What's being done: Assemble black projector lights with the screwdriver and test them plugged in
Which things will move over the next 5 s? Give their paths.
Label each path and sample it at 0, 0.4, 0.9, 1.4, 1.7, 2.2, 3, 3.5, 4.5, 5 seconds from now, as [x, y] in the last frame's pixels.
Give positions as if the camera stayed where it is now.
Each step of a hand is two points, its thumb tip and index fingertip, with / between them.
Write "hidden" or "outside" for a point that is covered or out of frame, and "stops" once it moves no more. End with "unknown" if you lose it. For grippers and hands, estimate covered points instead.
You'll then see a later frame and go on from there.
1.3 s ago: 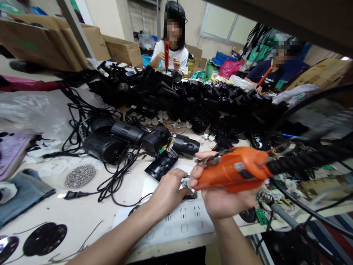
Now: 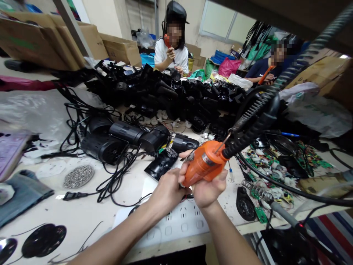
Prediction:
orange electric screwdriver: [204, 163] [205, 162] [201, 157] [205, 160] [246, 164] [231, 165] [245, 170] [211, 163] [239, 165] [240, 183]
white LED and motor module with wired circuit board: [186, 191] [188, 190] [187, 190] [187, 189] [186, 184] [186, 183] [186, 184] [189, 190] [186, 182] [183, 171]
left hand: [185, 188]/[190, 181] [184, 188]/[188, 180] [184, 187]/[186, 183] [185, 187]/[187, 182] [189, 187]/[190, 177] [190, 189]/[188, 178] [190, 188]/[189, 179] [185, 189]/[186, 185] [188, 186]/[189, 178] [189, 176]/[188, 171]
right hand: [230, 169]/[183, 164] [233, 166]/[183, 159] [227, 160]/[179, 156] [239, 166]/[182, 157] [284, 173]/[213, 153] [255, 166]/[203, 156] [271, 170]/[207, 156] [243, 164]/[187, 156] [267, 168]/[205, 152] [268, 190]/[208, 162]

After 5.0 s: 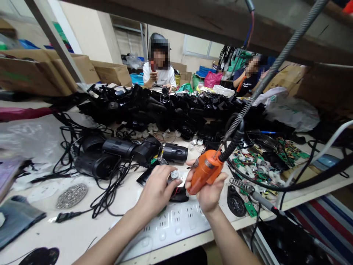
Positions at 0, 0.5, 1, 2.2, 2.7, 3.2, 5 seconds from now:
orange electric screwdriver: [205, 172] [216, 157] [223, 147] [233, 144] [231, 154] [235, 150] hidden
white LED and motor module with wired circuit board: [175, 177] [161, 177] [162, 193] [178, 189] stops
black pattern disc: hidden [131, 230] hidden [132, 226] [136, 205] [139, 187] [160, 196]
left hand: [178, 179]/[178, 175] [157, 183]/[161, 168] [155, 204]/[162, 184] [133, 234]/[139, 216] unknown

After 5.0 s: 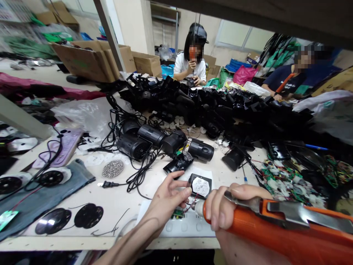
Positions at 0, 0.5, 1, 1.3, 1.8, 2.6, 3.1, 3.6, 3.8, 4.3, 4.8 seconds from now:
orange electric screwdriver: hidden [277, 226] [274, 220] [275, 218] [275, 217] [282, 225] [282, 225] [294, 197] [297, 189] [282, 182] [276, 180]
black pattern disc: [186, 189] [186, 190] [189, 187] [188, 186] [187, 184] [189, 192] [189, 193] [200, 180] [203, 184] [201, 185] [200, 186]
left hand: [192, 187]/[183, 174] [194, 188]/[186, 178] [194, 188]/[185, 177] [193, 185]/[185, 179] [192, 185]/[184, 179] [195, 185]/[188, 183] [195, 184]/[189, 183] [204, 189]/[200, 173] [208, 192]/[208, 178] [202, 192]/[205, 179] [202, 193]/[206, 182]

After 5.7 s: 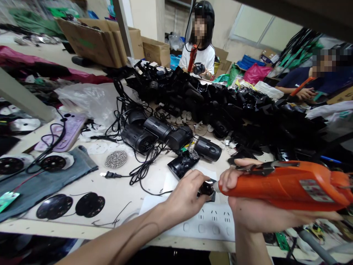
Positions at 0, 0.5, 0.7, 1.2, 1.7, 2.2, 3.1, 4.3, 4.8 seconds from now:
orange electric screwdriver: [284, 185] [276, 183] [273, 182] [292, 176] [285, 164] stops
black projector half housing with lens: [183, 163] [183, 163] [183, 163] [183, 163] [184, 163] [183, 171] [141, 180] [147, 210] [173, 228]
left hand: [207, 197]/[212, 184] [206, 195]/[211, 174] [206, 196]/[210, 174] [209, 203]/[210, 176] [175, 160]/[174, 158] [177, 166]/[178, 165] [135, 181]/[146, 166] [138, 194]/[154, 181] [168, 235]/[171, 227]
right hand: outside/[245, 162] [345, 212]/[235, 166] [345, 212]/[239, 167] [345, 198]/[257, 157] unknown

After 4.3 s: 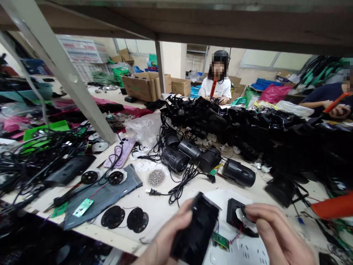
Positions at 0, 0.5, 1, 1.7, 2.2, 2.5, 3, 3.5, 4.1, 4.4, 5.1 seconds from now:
white LED and motor module with wired circuit board: hidden [249, 214] [249, 214] [253, 211] [197, 190] [193, 197] [190, 202] [189, 204] [189, 200] [192, 201] [196, 205]
black pattern disc: hidden [250, 212] [250, 212] [258, 205] [231, 199] [216, 196] [192, 191] [193, 193] hidden hidden [198, 194]
black projector half housing with lens: [196, 229] [225, 254] [210, 224] [196, 197] [183, 206] [184, 208] [184, 212] [185, 212] [186, 210] [188, 211] [192, 214]
left hand: [190, 210]/[199, 199] [224, 259]/[221, 254] unknown

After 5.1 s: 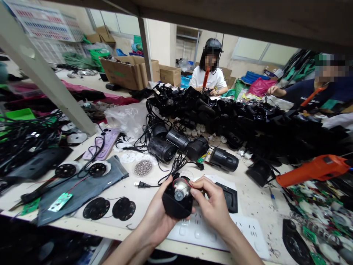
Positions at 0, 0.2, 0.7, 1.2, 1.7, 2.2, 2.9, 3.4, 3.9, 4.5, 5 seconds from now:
white LED and motor module with wired circuit board: [181, 190] [182, 187] [185, 186] [183, 192] [185, 191] [179, 187] [148, 162] [120, 170] [120, 182] [197, 227] [200, 227]
black pattern disc: [183, 180] [185, 178] [188, 177] [186, 180] [187, 180] [181, 175] [150, 153] [123, 157] [124, 170] [200, 216] [204, 216]
black projector half housing with lens: [178, 199] [179, 196] [182, 195] [180, 201] [182, 200] [178, 194] [147, 164] [117, 170] [118, 183] [195, 227] [199, 227]
black power cord with plug: [176, 166] [176, 166] [176, 166] [176, 166] [176, 166] [176, 166] [176, 166] [169, 176] [172, 173] outside outside
left hand: [175, 177]/[186, 183] [175, 176]/[184, 179] [177, 175]/[186, 178] [175, 178]/[185, 181] [177, 177]/[188, 182] [173, 172]/[182, 177] [144, 154]/[150, 154] [110, 157]/[125, 155] [114, 173]/[127, 167] [195, 216]/[197, 207] [201, 216]/[203, 208]
right hand: [193, 188]/[190, 189] [196, 186]/[191, 186] [198, 186]/[193, 186] [196, 187]/[193, 189] [198, 189]/[195, 192] [197, 183]/[187, 183] [202, 169]/[196, 165] [191, 170]/[184, 173] [202, 163]/[198, 164] outside/[285, 256] [269, 235]/[259, 235]

